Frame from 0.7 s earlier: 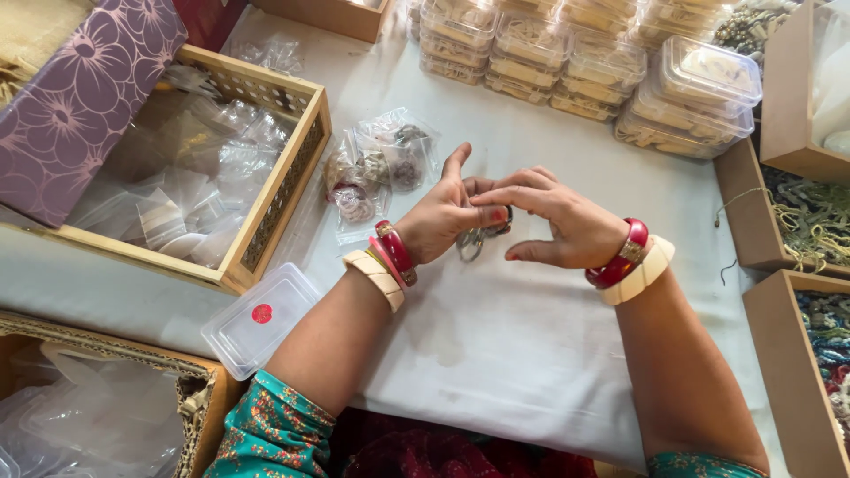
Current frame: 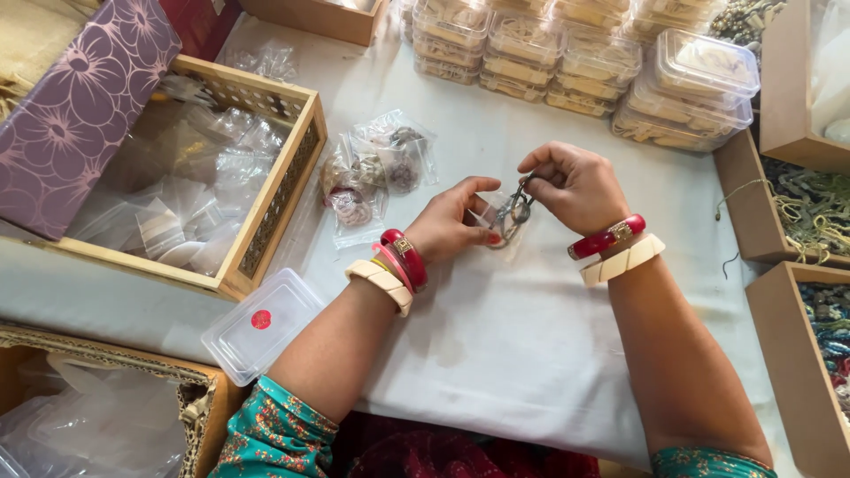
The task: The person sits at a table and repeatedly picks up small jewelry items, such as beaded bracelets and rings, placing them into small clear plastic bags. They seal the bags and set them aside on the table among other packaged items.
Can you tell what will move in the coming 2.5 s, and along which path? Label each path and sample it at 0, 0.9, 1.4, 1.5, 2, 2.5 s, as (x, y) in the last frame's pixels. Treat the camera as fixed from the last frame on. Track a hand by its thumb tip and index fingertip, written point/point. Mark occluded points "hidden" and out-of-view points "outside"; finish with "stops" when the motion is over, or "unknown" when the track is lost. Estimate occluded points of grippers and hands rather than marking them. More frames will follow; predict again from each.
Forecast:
grey cord bracelet with beads: (515, 210) (480, 215) (464, 191) (465, 191) (472, 200) (465, 203)
small clear plastic bag: (499, 220) (481, 209) (463, 178) (467, 180) (471, 190) (467, 193)
left hand: (495, 240)/(499, 186) (477, 182)/(479, 187) (443, 158)/(450, 163) (446, 157)/(455, 161) (460, 166)/(474, 168) (462, 165)/(476, 169)
right hand: (528, 182)/(525, 170) (499, 192)/(499, 182) (472, 206)/(485, 173) (473, 200)/(486, 164) (485, 187)/(487, 174) (477, 201)/(477, 185)

